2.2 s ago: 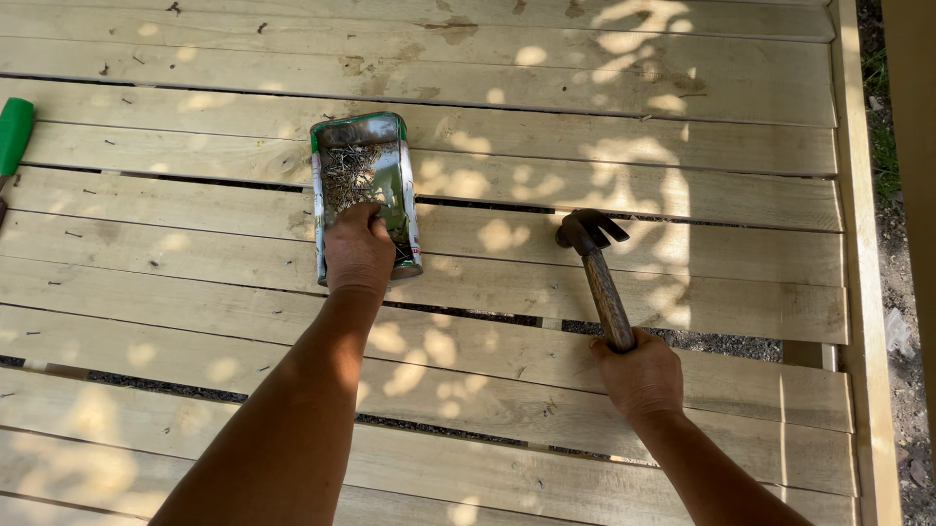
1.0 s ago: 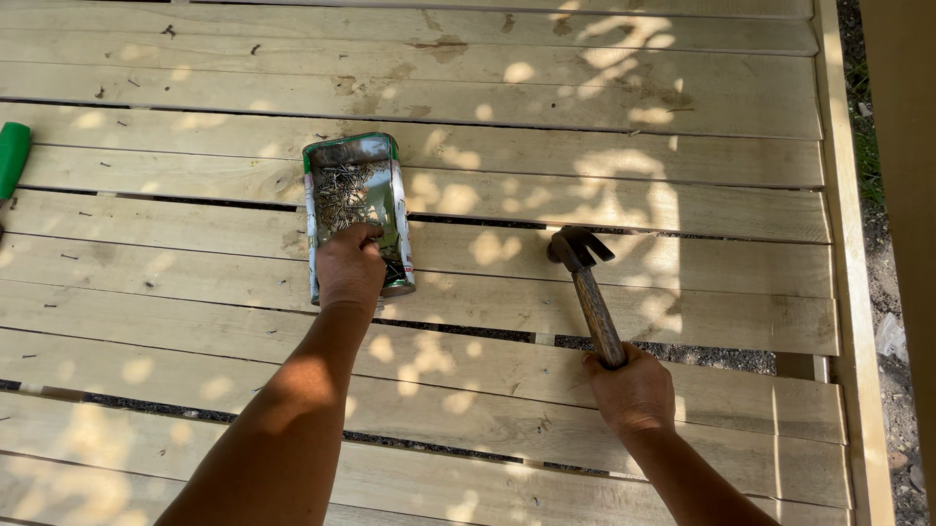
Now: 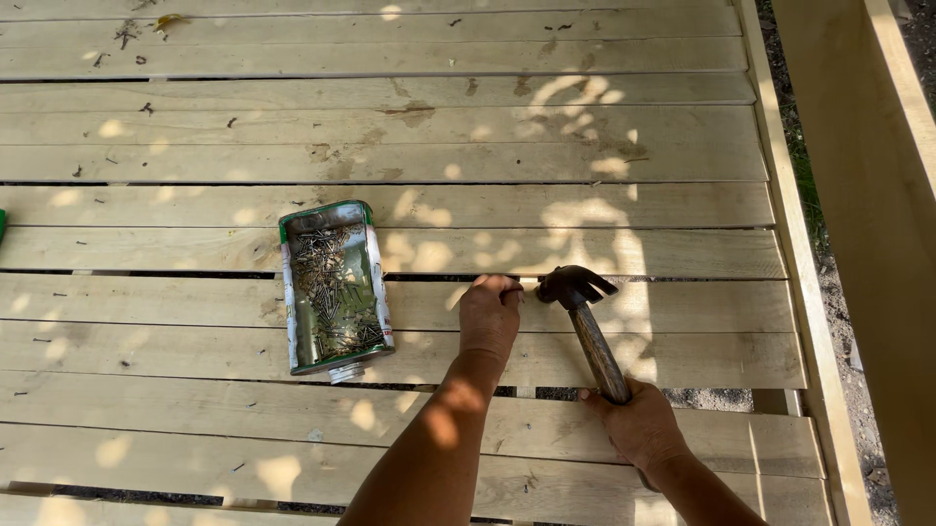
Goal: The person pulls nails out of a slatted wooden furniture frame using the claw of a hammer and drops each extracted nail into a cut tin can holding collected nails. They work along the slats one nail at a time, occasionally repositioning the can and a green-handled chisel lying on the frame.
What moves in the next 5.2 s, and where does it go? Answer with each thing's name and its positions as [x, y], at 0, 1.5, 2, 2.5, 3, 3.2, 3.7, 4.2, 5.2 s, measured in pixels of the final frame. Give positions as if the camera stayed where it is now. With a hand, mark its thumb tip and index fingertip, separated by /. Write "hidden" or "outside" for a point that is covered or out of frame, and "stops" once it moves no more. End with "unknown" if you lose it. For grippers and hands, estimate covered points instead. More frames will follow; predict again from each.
claw hammer with wooden handle: [589, 333] [586, 339] [569, 345] [567, 339] [580, 327] [592, 346] [584, 335] [582, 335] [568, 329]
left hand: [517, 289]/[520, 290] [528, 308]/[522, 310] [523, 304]/[518, 305] [498, 304]/[506, 305] [500, 305]/[500, 302] [500, 303]/[504, 302] [499, 310]/[507, 307] [496, 307]/[504, 305] [495, 301]/[504, 298]
right hand: [579, 391]/[599, 408] [583, 399]/[600, 413] [577, 404]/[594, 419] [567, 398]/[586, 415] [567, 391]/[584, 413] [568, 406]/[583, 428] [579, 404]/[592, 422] [571, 401]/[587, 421] [562, 393]/[575, 409]

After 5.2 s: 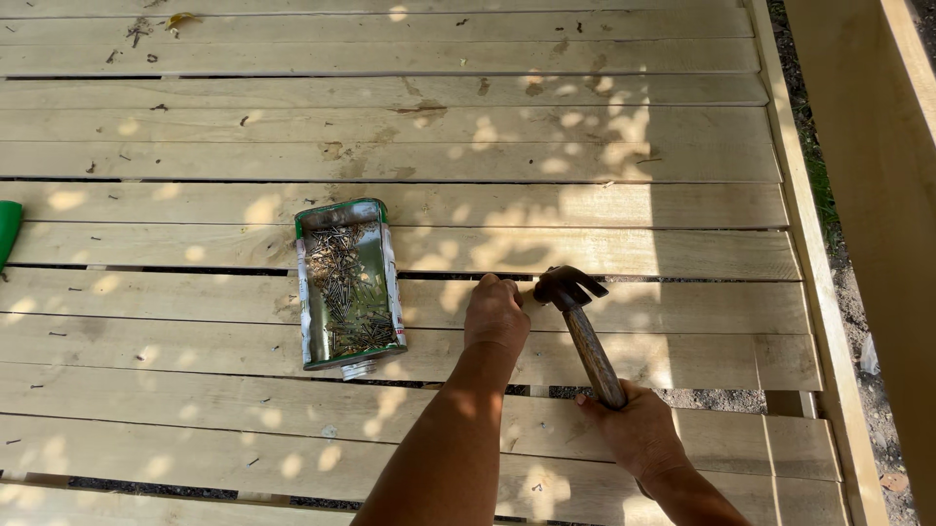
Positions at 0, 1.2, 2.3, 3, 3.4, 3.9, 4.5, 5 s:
claw hammer with wooden handle: [584, 335] [601, 297] [594, 290] [603, 301] [604, 303] [595, 301] stops
left hand: [510, 305]/[518, 303] [370, 277]/[370, 274] [508, 234]/[513, 234] [529, 253]/[530, 257] [531, 253]/[531, 255] [535, 260]/[539, 260] [525, 250]/[529, 252] [535, 251]/[536, 257]
right hand: [577, 399]/[590, 415] [591, 356]/[605, 376] [583, 348]/[595, 367] [582, 351]/[597, 379] [583, 353]/[599, 384] [580, 354]/[592, 375] stops

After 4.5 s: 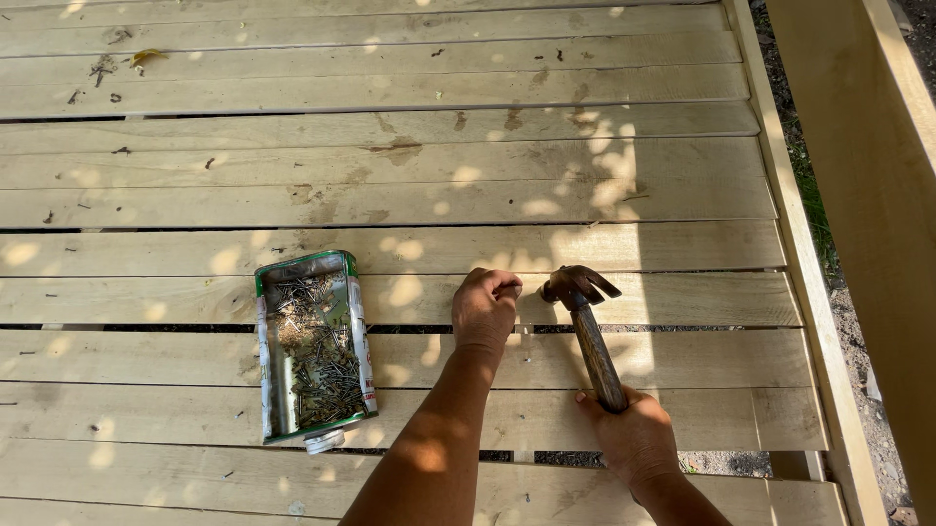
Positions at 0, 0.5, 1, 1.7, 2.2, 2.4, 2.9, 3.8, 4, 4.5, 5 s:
claw hammer with wooden handle: [589, 336] [588, 337] [572, 324] [574, 318] [566, 323] [576, 310] [587, 315] stops
left hand: [512, 285]/[517, 286] [522, 286]/[524, 291] [525, 286]/[518, 291] [517, 293]/[514, 293] [495, 304]/[499, 302] [496, 302]/[501, 302] [494, 304]/[500, 301] [473, 298]/[477, 285] [379, 278]/[366, 248] [352, 316]/[355, 298] [358, 312]/[365, 305]
right hand: [574, 395]/[586, 409] [575, 395]/[590, 409] [564, 388]/[583, 404] [574, 380]/[596, 396] [566, 386]/[588, 407] [568, 375]/[585, 388] [562, 377]/[582, 398] [568, 385]/[591, 413] stops

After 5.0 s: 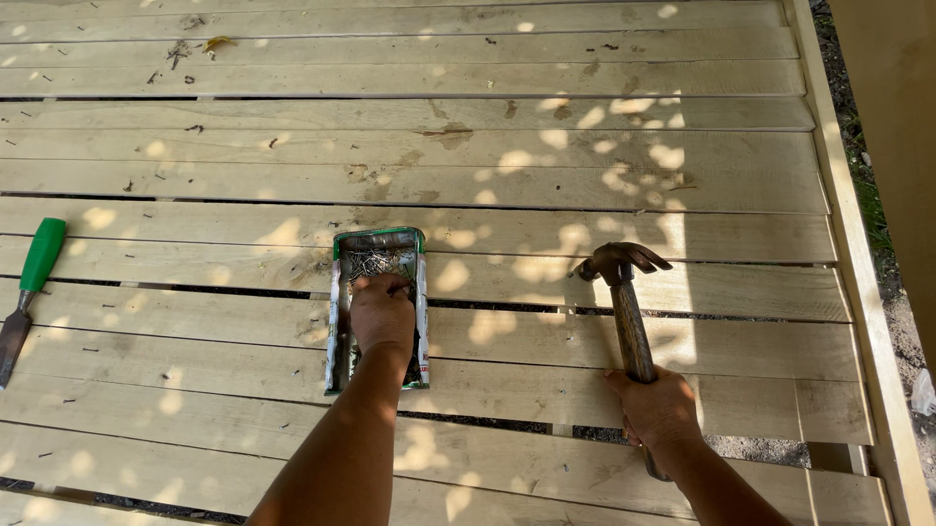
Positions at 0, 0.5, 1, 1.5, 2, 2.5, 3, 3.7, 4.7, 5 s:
claw hammer with wooden handle: [627, 313] [627, 313] [624, 313] [618, 294] [620, 257] [621, 246] [623, 250] [637, 247] [620, 283] [616, 287]
left hand: [400, 292]/[407, 286] [390, 295]/[394, 274] [384, 267]/[389, 252] [485, 233]/[489, 228] [541, 236]/[541, 232] [561, 245]/[564, 245] [558, 242]/[560, 245] [564, 245]/[566, 247] stops
right hand: [604, 374]/[622, 404] [603, 375]/[620, 403] [602, 375]/[615, 400] [601, 357]/[614, 376] [608, 317]/[621, 338] [607, 302]/[625, 323] [607, 302]/[632, 326] [612, 296]/[633, 324] [605, 341]/[616, 358] [609, 345]/[623, 366]

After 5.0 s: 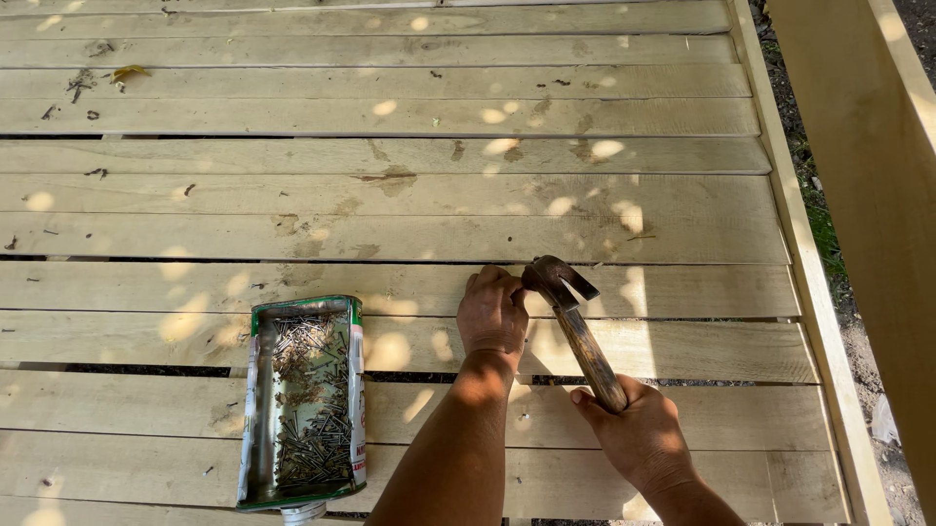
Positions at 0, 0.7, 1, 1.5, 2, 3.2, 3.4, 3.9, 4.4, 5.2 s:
claw hammer with wooden handle: [578, 332] [569, 314] [574, 308] [571, 317] [562, 316] [594, 325] [597, 325] [606, 326] [608, 329] [592, 330]
left hand: [522, 290]/[523, 290] [495, 305]/[500, 306] [498, 321]/[507, 311] [499, 326]/[505, 312] [499, 321]/[509, 312] [351, 337]/[349, 298] [360, 377]/[365, 327] [375, 337]/[395, 320] [386, 313]/[394, 308] [375, 347]/[389, 324]
right hand: [572, 396]/[588, 418] [572, 382]/[590, 398] [567, 379]/[588, 381] [569, 379]/[585, 386] [572, 384]/[593, 395] [583, 391]/[597, 397] [589, 389]/[605, 396] [598, 392]/[610, 401] [598, 391]/[614, 395] [583, 392]/[599, 406]

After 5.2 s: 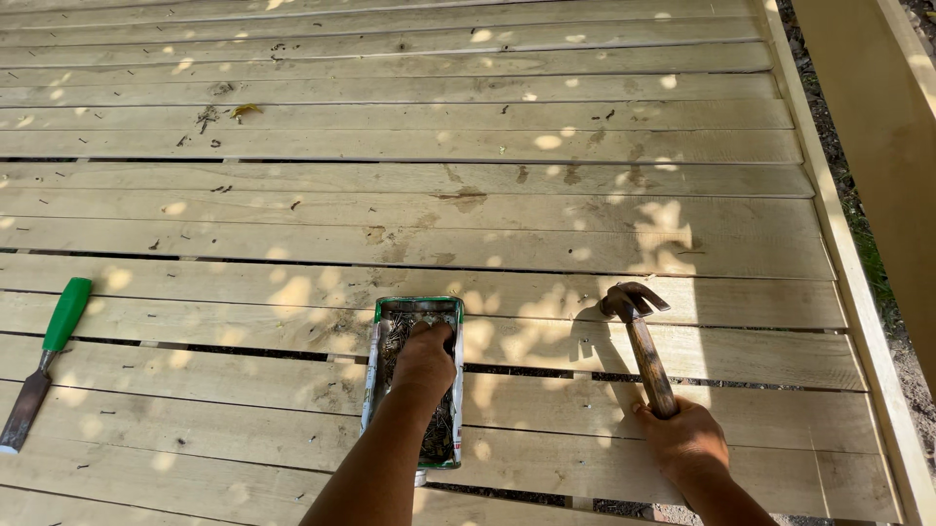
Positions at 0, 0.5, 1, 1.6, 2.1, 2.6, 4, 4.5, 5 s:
claw hammer with wooden handle: [642, 346] [640, 345] [636, 352] [634, 348] [634, 348] [634, 342] [634, 312] [631, 313] [629, 303]
cut green and white tin can of nails: [415, 383] [448, 374] [444, 359] [440, 347] [439, 346] [438, 347] [420, 374] stops
left hand: [439, 353]/[451, 333] [476, 319]/[478, 313] [457, 289]/[461, 288] [457, 306]/[460, 303] [457, 310]/[461, 302] [448, 284]/[451, 271] [562, 260]/[566, 260] [572, 264]/[571, 264] [573, 269]/[574, 268]
right hand: [634, 406]/[649, 421] [632, 404]/[643, 421] [625, 409]/[638, 424] [627, 404]/[644, 413] [625, 406]/[639, 421] [624, 399]/[637, 421] [623, 364]/[635, 382] [621, 366]/[636, 387] [617, 354]/[636, 376]

